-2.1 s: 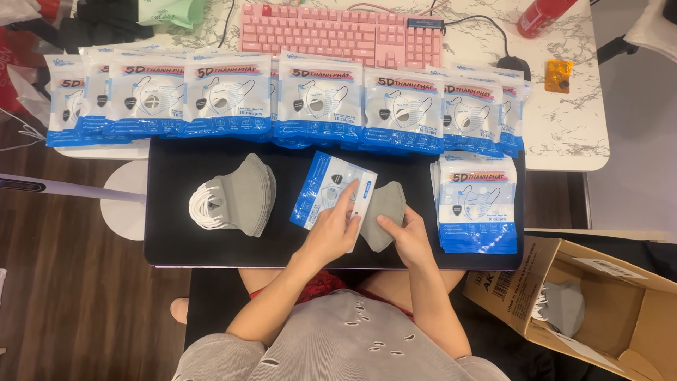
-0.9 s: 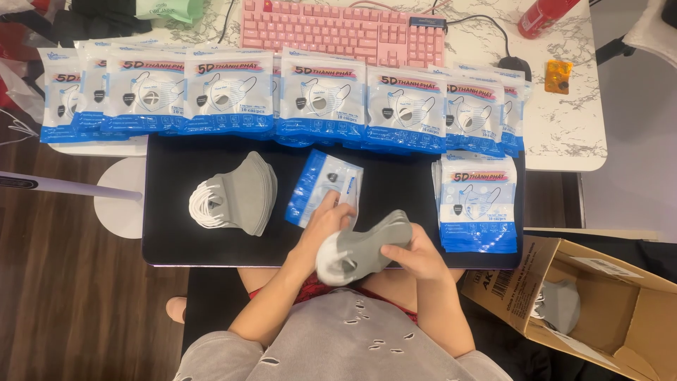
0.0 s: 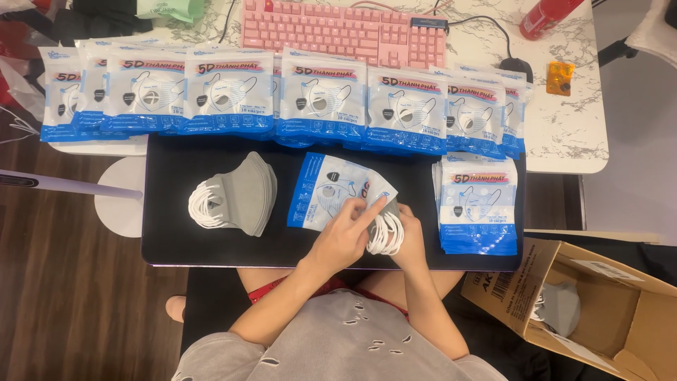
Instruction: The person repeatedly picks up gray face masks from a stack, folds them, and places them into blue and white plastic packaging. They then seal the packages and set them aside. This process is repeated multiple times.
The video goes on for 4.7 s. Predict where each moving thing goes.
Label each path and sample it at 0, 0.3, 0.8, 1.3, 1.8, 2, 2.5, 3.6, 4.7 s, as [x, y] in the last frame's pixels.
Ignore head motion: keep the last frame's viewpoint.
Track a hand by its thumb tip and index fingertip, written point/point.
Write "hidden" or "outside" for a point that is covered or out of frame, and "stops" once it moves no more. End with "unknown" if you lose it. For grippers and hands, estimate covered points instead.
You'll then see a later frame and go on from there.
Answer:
blue and white plastic mask package: [338, 194] [348, 194] [362, 202] [370, 198] [361, 202] [355, 204] [368, 200] [365, 225] [366, 222]
bunch of gray face masks: [385, 232] [390, 236] [371, 209] hidden hidden hidden hidden hidden hidden
left hand: [363, 225]/[386, 200] [373, 231]/[387, 208] [383, 247]/[398, 227] [388, 248]/[404, 225] [385, 246]/[394, 222] [381, 241]/[388, 219] [385, 250]/[399, 227] [343, 224]/[342, 211] [330, 219]/[330, 219]
right hand: [368, 225]/[376, 220] [368, 219]/[377, 233] [364, 217]/[371, 217] [363, 224]/[365, 211] [370, 232]/[363, 210] [371, 226]/[367, 209] [373, 214]/[369, 204] [404, 226]/[416, 214] [397, 229]/[406, 227]

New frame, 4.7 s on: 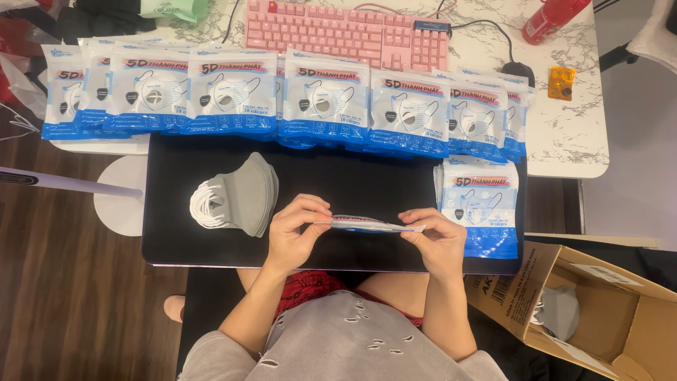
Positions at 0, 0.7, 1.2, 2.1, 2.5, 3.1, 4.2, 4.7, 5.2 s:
blue and white plastic mask package: [368, 224] [367, 226] [362, 229] [360, 232] [357, 233] [362, 235] [570, 141] [563, 145] [563, 145]
left hand: [332, 221]/[332, 221] [345, 227]/[344, 222] [350, 229]/[350, 230] [355, 228]/[355, 232] [358, 230]/[357, 233] [369, 240]/[367, 234] [346, 221]/[340, 203] [345, 218]/[338, 201] [335, 220]/[331, 203]
right hand: [399, 232]/[407, 230] [390, 228]/[396, 226] [378, 234]/[381, 231] [372, 227]/[373, 230] [363, 232]/[363, 229] [371, 230]/[369, 235] [577, 154]/[602, 166] [647, 369]/[657, 317] unknown

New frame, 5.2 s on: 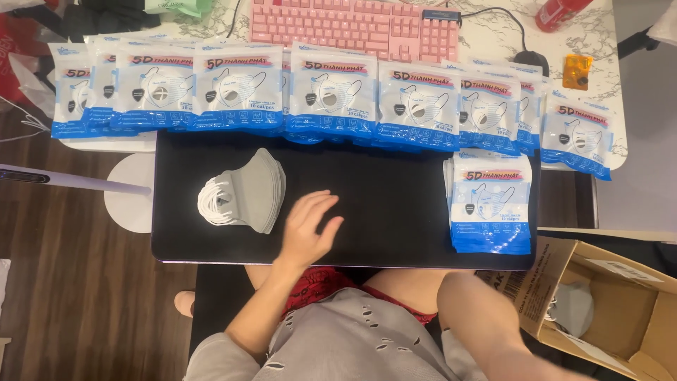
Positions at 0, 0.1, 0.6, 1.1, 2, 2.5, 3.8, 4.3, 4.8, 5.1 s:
gray face mask: [246, 192] [246, 192] [246, 192] [244, 189] [381, 211] [374, 204] stops
left hand: [339, 216]/[335, 199] [314, 211]/[310, 193] [260, 189]/[242, 162] [236, 174]/[231, 171] [379, 197]/[376, 180] [350, 195]/[356, 174] [254, 179]/[250, 158] [249, 189]/[243, 166] stops

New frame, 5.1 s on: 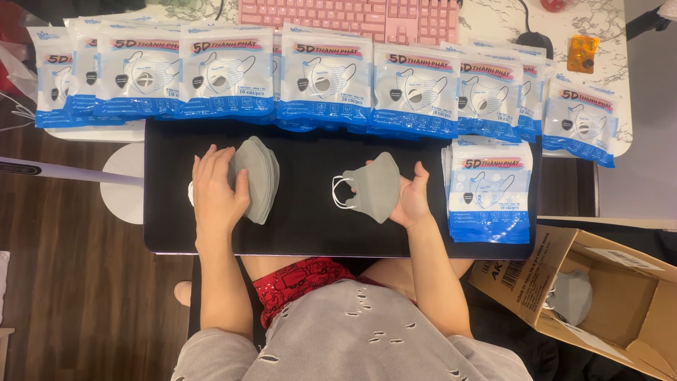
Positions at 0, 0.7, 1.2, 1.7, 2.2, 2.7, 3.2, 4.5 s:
gray face mask: [253, 180] [246, 183] [288, 195] [374, 187] stops
left hand: [245, 170]/[235, 151] [228, 171]/[226, 164] [279, 193]/[275, 183] [362, 174]/[364, 164] [365, 174]/[365, 167] stops
right hand: [423, 159]/[365, 161] [374, 184]/[367, 158] [376, 181]/[370, 152] [396, 167]/[370, 167] [373, 187]/[363, 178] [372, 188]/[364, 178] [372, 185]/[369, 161] [374, 183]/[369, 157]

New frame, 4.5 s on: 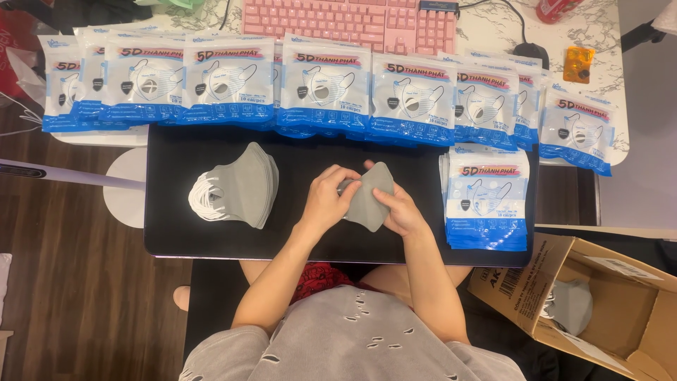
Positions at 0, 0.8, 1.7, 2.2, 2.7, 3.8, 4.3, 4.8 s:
gray face mask: [368, 197] [368, 199] [369, 203] [367, 194] [367, 194] [357, 189] [357, 193] [369, 194]
right hand: [372, 189]/[367, 164] [368, 195]/[365, 172] [373, 201]/[366, 188] [371, 193]/[370, 164] [380, 188]/[372, 178] [391, 184]/[398, 191] [406, 176]/[386, 173] [375, 200]/[371, 162]

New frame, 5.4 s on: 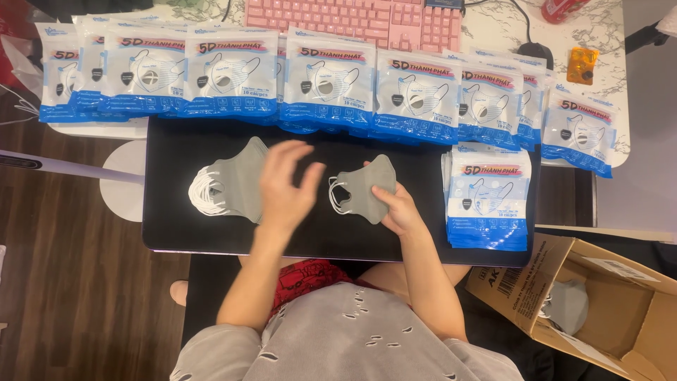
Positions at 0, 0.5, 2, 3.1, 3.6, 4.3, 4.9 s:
gray face mask: [237, 180] [237, 180] [249, 182] [287, 194] [375, 190] [377, 189] [366, 190]
left hand: [318, 162]/[310, 150] [239, 163]/[229, 145] [238, 163]/[232, 159] [282, 176]/[276, 173] [370, 171]/[367, 166] [373, 172]/[368, 163] [285, 154]/[280, 141]
right hand: [371, 186]/[366, 168] [375, 187]/[385, 153] [375, 187]/[369, 169] [376, 184]/[368, 174] [378, 185]/[373, 182] [371, 188]/[369, 178] [372, 189]/[370, 175]

